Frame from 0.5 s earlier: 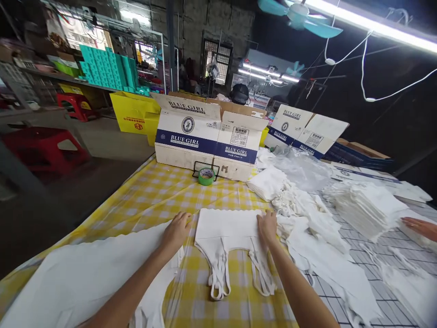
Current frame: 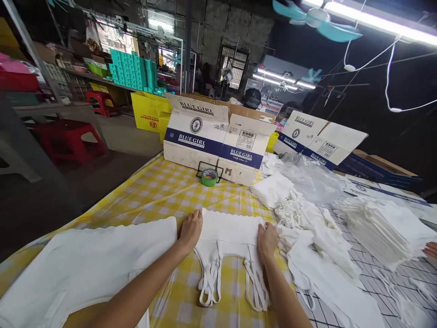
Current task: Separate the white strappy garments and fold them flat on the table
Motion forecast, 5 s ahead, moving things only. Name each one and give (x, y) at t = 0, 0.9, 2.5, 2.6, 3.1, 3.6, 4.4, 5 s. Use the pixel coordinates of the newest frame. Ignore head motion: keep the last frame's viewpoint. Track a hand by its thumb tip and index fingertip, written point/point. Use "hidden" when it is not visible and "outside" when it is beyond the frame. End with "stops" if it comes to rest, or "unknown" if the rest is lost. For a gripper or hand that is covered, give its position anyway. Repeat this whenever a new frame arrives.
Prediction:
white strappy garment: (230, 233) (260, 202) (53, 306) (77, 293) (89, 276) stops
white strappy garment: hidden (233, 242) (233, 242) (233, 242) (233, 242) (233, 239) (235, 239) (240, 216)
left hand: (200, 219)/(205, 213) (207, 182)/(206, 182) unknown
right hand: (264, 226)/(267, 223) (288, 198)/(286, 203) (168, 228)/(170, 233) (172, 229)/(172, 231) (252, 220)/(257, 215) (262, 232)/(267, 228) (263, 233)/(261, 227) (276, 216)/(278, 206)

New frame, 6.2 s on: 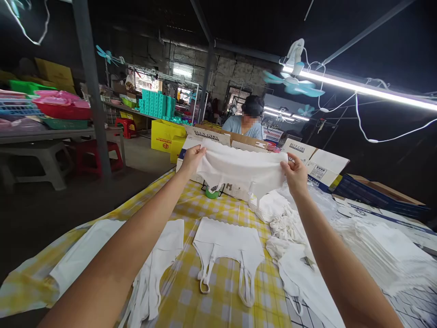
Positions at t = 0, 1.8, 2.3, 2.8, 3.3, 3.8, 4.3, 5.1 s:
white strappy garment: (242, 170) (133, 239) (156, 226) stops
white strappy garment: (229, 242) (229, 242) (229, 242) (228, 236) (228, 237) (227, 235) (231, 232) (253, 173)
left hand: (208, 148)/(208, 152) (94, 227)/(94, 225) (200, 222)/(197, 221) (206, 221)/(206, 220) (206, 219)/(206, 219) (204, 220)/(203, 218) (209, 213)/(208, 214) (220, 155)/(218, 155)
right hand: (282, 162)/(286, 154) (190, 228)/(191, 215) (256, 237)/(258, 235) (257, 236)/(258, 237) (260, 237)/(259, 235) (258, 234)/(255, 235) (261, 226)/(261, 232) (290, 171)/(286, 173)

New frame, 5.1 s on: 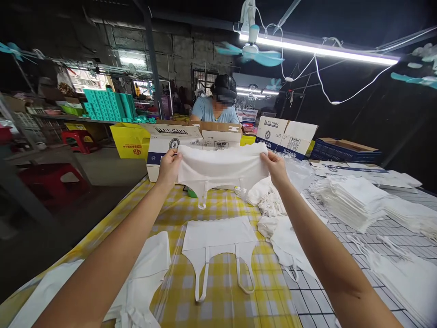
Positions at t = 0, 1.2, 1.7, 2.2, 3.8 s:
white strappy garment: (221, 168) (104, 284) (81, 296) (81, 296) hidden
white strappy garment: (218, 238) (218, 238) (214, 235) (218, 213) (69, 308)
left hand: (183, 155)/(182, 154) (49, 279)/(48, 282) (189, 226)/(184, 228) (193, 207)/(192, 207) (33, 284)/(30, 292)
right hand: (262, 154)/(259, 157) (163, 241)/(167, 244) (246, 225)/(250, 224) (246, 201)/(246, 205) (156, 243)/(160, 247)

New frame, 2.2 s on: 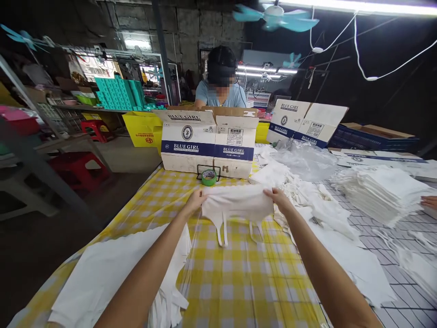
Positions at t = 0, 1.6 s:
white strappy garment: (237, 202) (107, 285)
left hand: (210, 195)/(208, 195) (74, 260)/(73, 266)
right hand: (264, 191)/(264, 194) (177, 229)/(181, 232)

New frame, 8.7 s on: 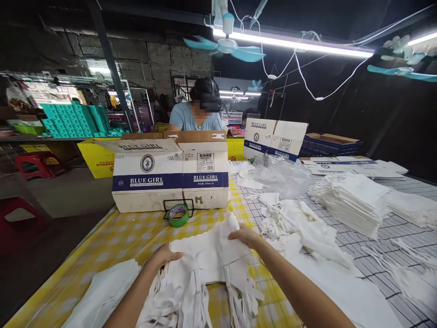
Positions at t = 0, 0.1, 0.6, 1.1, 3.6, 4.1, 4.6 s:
stack of white garments: (207, 259) (207, 255) (240, 233) (265, 200) (246, 206) stops
stack of white garments: (106, 292) (106, 292) (106, 292) hidden outside outside outside
white strappy garment: hidden hidden hidden hidden outside outside (206, 310)
right hand: (230, 238)/(228, 232) (227, 236)/(225, 229) (260, 210)/(253, 195) (280, 167)/(275, 163) unknown

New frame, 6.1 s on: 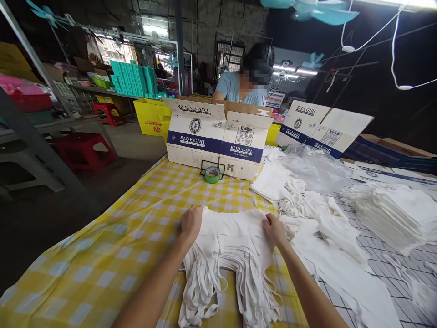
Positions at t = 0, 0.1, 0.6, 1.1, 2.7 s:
white strappy garment: (231, 225) (232, 224) (231, 220) (232, 221) (189, 138)
left hand: (202, 210)/(203, 208) (203, 208)/(203, 208) (201, 205)/(203, 200) (199, 207)/(201, 207) (122, 118)/(127, 118)
right hand: (265, 221)/(265, 222) (264, 218)/(267, 224) (264, 213)/(265, 217) (263, 208)/(261, 212) (242, 123)/(244, 129)

